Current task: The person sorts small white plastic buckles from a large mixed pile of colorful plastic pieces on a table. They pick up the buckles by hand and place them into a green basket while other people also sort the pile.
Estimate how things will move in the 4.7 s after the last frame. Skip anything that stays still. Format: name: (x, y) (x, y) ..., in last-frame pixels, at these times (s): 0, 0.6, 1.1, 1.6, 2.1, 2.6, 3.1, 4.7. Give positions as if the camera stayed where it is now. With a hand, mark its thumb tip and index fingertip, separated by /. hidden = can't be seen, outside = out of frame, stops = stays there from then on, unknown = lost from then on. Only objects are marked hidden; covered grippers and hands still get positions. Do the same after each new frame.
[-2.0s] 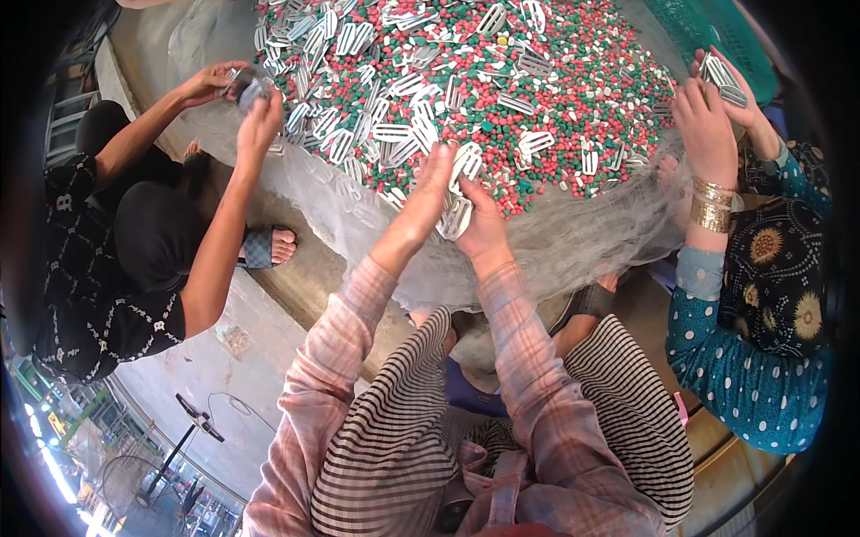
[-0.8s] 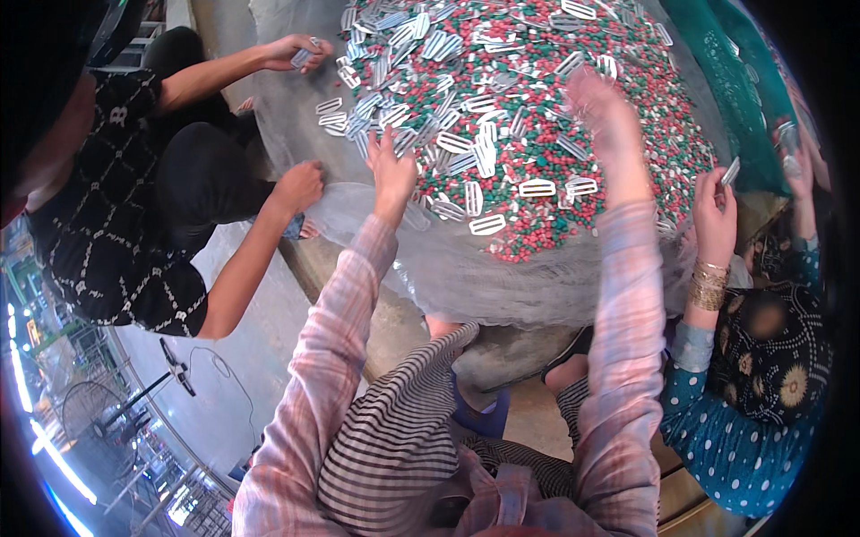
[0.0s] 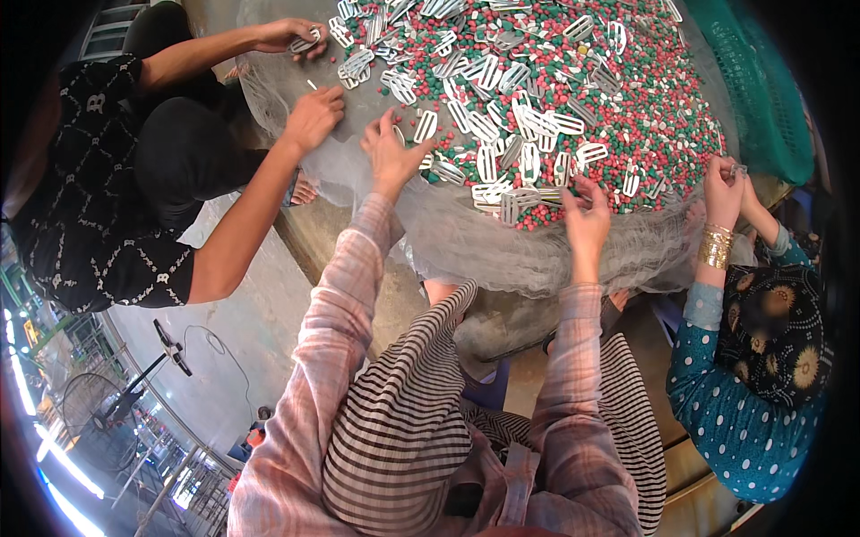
bunch of white buckles: (527, 134) (530, 160) (530, 130) (518, 138) (590, 178) (593, 164) (585, 161) (517, 166)
bunch of white buckles: hidden hidden hidden hidden hidden (469, 119) (481, 104) (449, 142)
left hand: (436, 145)/(399, 110) (513, 201)/(520, 138) (506, 114)/(473, 73) (514, 168)/(519, 109) (486, 132)/(487, 126) (479, 112)/(489, 117) (489, 82)/(489, 87) (467, 167)/(444, 158)
right hand: (563, 188)/(578, 177) (537, 174)/(549, 150) (556, 102)/(590, 99) (550, 136)/(547, 124) (586, 184)/(592, 170) (606, 157)/(600, 155) (584, 162)/(582, 150) (509, 176)/(526, 169)

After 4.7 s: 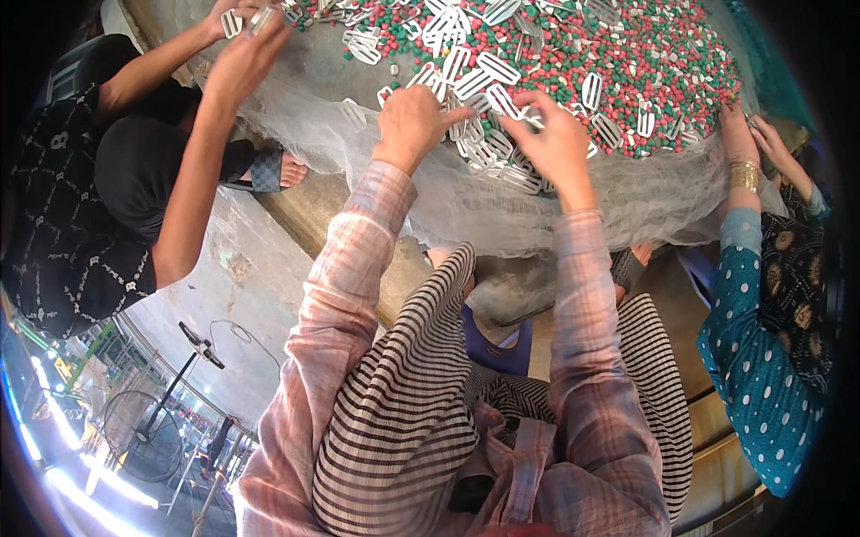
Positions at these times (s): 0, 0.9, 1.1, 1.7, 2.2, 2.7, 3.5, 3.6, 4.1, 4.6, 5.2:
bunch of white buckles: (513, 107) (490, 72) (532, 94) (506, 69) (570, 133) (512, 114) (578, 91) (649, 48) hidden hidden hidden
bunch of white buckles: (433, 91) (414, 100) (430, 101) (461, 72) (437, 119) (400, 113) hidden hidden hidden hidden hidden
left hand: (457, 116)/(429, 109) (433, 103)/(397, 89) (434, 104)/(432, 103) (476, 85)/(455, 71) (447, 129)/(422, 110) (410, 112)/(419, 103) (502, 130)/(526, 86) (486, 124)/(507, 80) (444, 127)/(424, 78) (465, 126)/(446, 91) (444, 179)/(436, 170)
right hand: (505, 118)/(525, 109) (472, 87)/(504, 62) (521, 79)/(520, 76) (491, 78)/(520, 62) (554, 125)/(556, 99) (484, 83)/(507, 84) (607, 75)/(589, 60) (682, 48)/(665, 30) (693, 35)/(681, 16) (529, 180)/(557, 118) (478, 180)/(503, 161)

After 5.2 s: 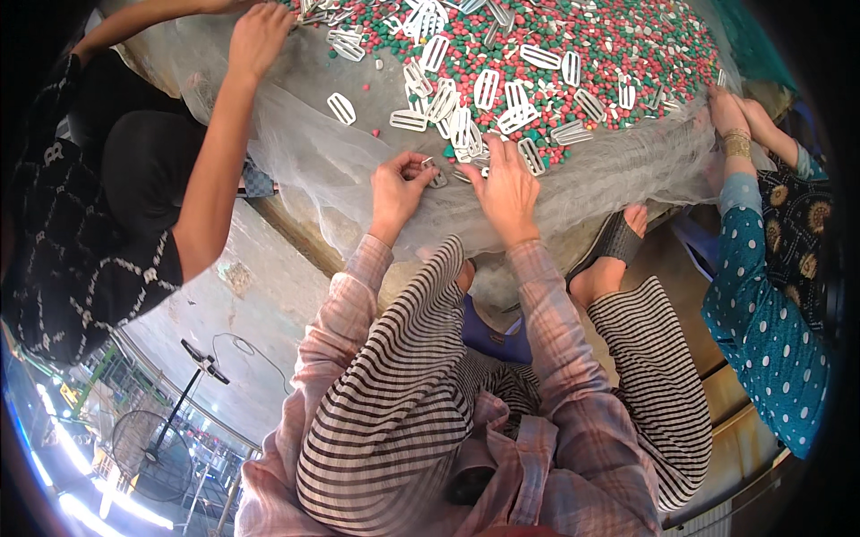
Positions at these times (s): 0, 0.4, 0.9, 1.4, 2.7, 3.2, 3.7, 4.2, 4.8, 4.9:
bunch of white buckles: (429, 172) (426, 181) (436, 164) (435, 160) (340, 112) (388, 120) (428, 48) (416, 84) (447, 87) (443, 79)
bunch of white buckles: (473, 173) (482, 183) (460, 172) (451, 173) (494, 102) (488, 96) (418, 97) (456, 95) (490, 72) (508, 68)
left hand: (433, 168)/(424, 160) (426, 176)/(421, 173) (435, 160)/(424, 153) (440, 160)/(432, 154) (333, 91)/(340, 88) (400, 122)/(385, 113) (428, 47)/(416, 45) (411, 85)/(413, 62) (451, 85)/(437, 76) (456, 81)/(442, 75)
right hand: (467, 165)/(490, 144) (486, 193)/(500, 189) (461, 181)/(472, 178) (459, 186)/(461, 176) (471, 99)/(469, 87) (461, 87)/(479, 87) (423, 102)/(429, 94) (453, 92)/(456, 79) (476, 74)/(505, 65) (494, 68)/(511, 63)

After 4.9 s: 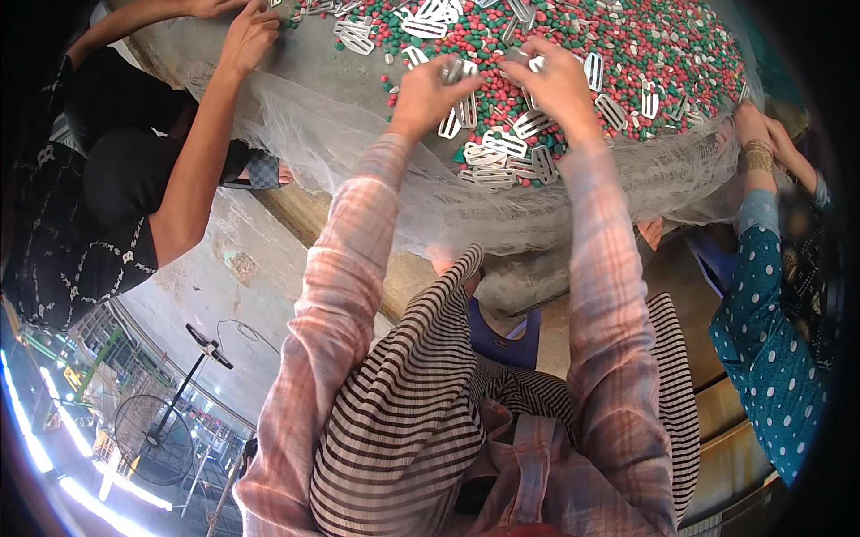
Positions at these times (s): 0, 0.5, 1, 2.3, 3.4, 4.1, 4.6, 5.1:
bunch of white buckles: (457, 75) (454, 99) (428, 103) hidden hidden hidden hidden hidden
bunch of white buckles: (527, 67) (545, 88) (585, 128) hidden hidden hidden hidden hidden
bunch of white buckles: hidden hidden hidden hidden (398, 137) (371, 117) (381, 115) (388, 133)
bunch of white buckles: hidden hidden hidden hidden (542, 85) (559, 126) (510, 89) (529, 78)
left hand: (471, 78)/(456, 71) (474, 117)/(439, 102) (438, 125)/(429, 97) (611, 7)/outside (408, 115)/(416, 89) (399, 101)/(398, 97) (391, 92)/(408, 87) (405, 133)/(400, 131)
right hand: (512, 67)/(530, 62) (529, 92)/(553, 78) (575, 129)/(567, 88) (773, 92)/(763, 71) (534, 89)/(539, 78) (524, 126)/(529, 124) (533, 81)/(521, 83) (540, 63)/(508, 60)

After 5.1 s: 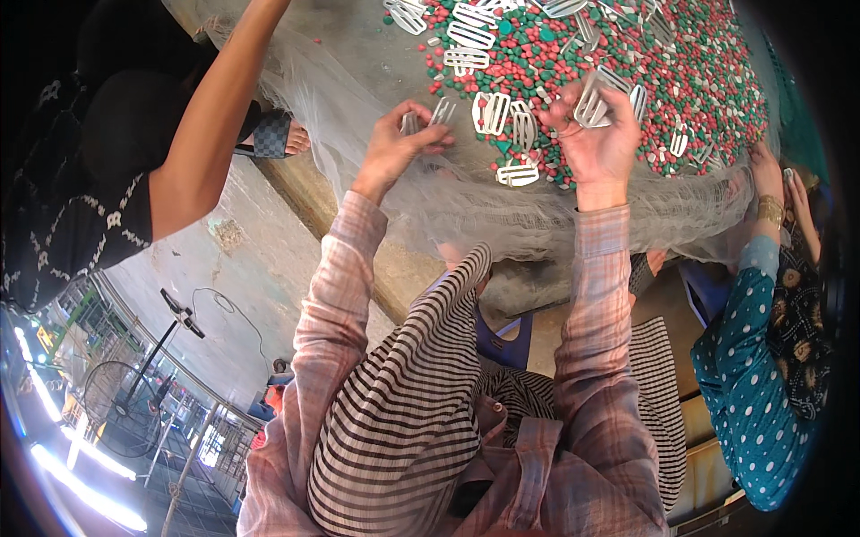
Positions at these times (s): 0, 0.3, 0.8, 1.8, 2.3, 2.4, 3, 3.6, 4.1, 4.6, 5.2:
bunch of white buckles: (427, 121) (420, 125) (433, 119) (425, 119) (448, 126) (445, 121) (434, 113) (431, 116) (451, 94) (427, 130) (424, 118)
bunch of white buckles: (591, 102) (462, 128) (464, 129) (480, 129) (490, 129) (494, 130) (460, 129) (459, 132) (551, 139) (603, 162) (528, 184)
left hand: (445, 124)/(439, 121) (430, 128)/(421, 119) (438, 117)/(428, 106) (432, 112)/(427, 103) (441, 132)/(443, 113) (436, 127)/(437, 112) (445, 112)/(433, 102) (442, 109)/(435, 102) (489, 96)/(464, 97) (437, 98)/(442, 99) (444, 105)/(458, 94)
right hand: (604, 90)/(576, 80) (462, 114)/(458, 116) (472, 138)/(477, 129) (480, 139)/(491, 136) (486, 136)/(497, 133) (488, 138)/(499, 133) (471, 141)/(473, 131) (476, 149)/(473, 131) (527, 138)/(556, 131) (601, 150)/(591, 134) (527, 189)/(532, 166)

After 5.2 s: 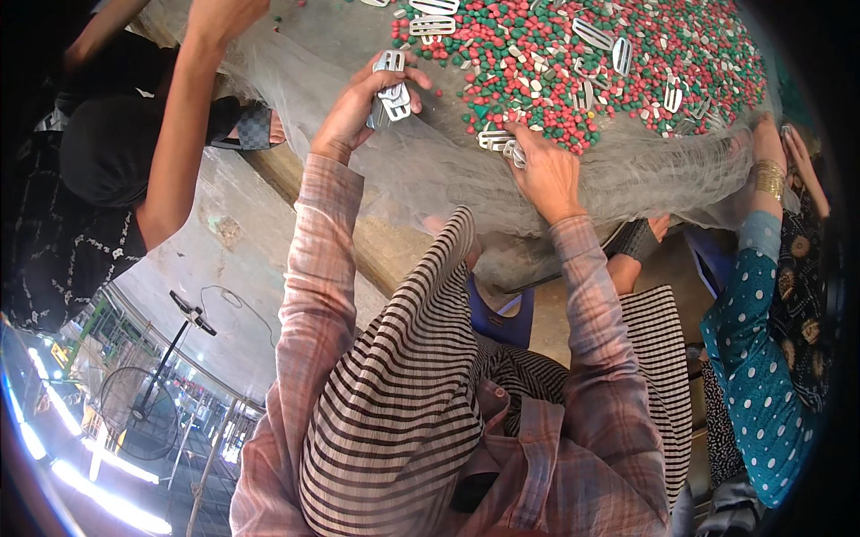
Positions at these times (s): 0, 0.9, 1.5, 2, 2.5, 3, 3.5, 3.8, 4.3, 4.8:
bunch of white buckles: (390, 91) (404, 51) (330, 73) (426, 25) (364, 34) (437, 24) (455, 62) hidden hidden hidden
bunch of white buckles: (511, 150) (556, 65) outside (569, 143) (463, 122) (570, 133) (500, 87) (523, 83) (531, 80) hidden
left hand: (408, 76)/(423, 64) (412, 67)/(413, 47) (329, 45)/(344, 42) (439, 40)/(410, 15) (400, 40)/(384, 30) (438, 43)/(430, 18) (473, 82)/(470, 48) (532, 116)/(513, 56) (524, 111)/(548, 36) (492, 89)/(504, 19)
right hand: (511, 156)/(513, 131) (531, 62)/(533, 49) outside (541, 126)/(542, 117) (476, 117)/(470, 103) (571, 111)/(544, 70) (537, 59)/(509, 48) (544, 49)/(505, 34) (527, 58)/(497, 42) unknown

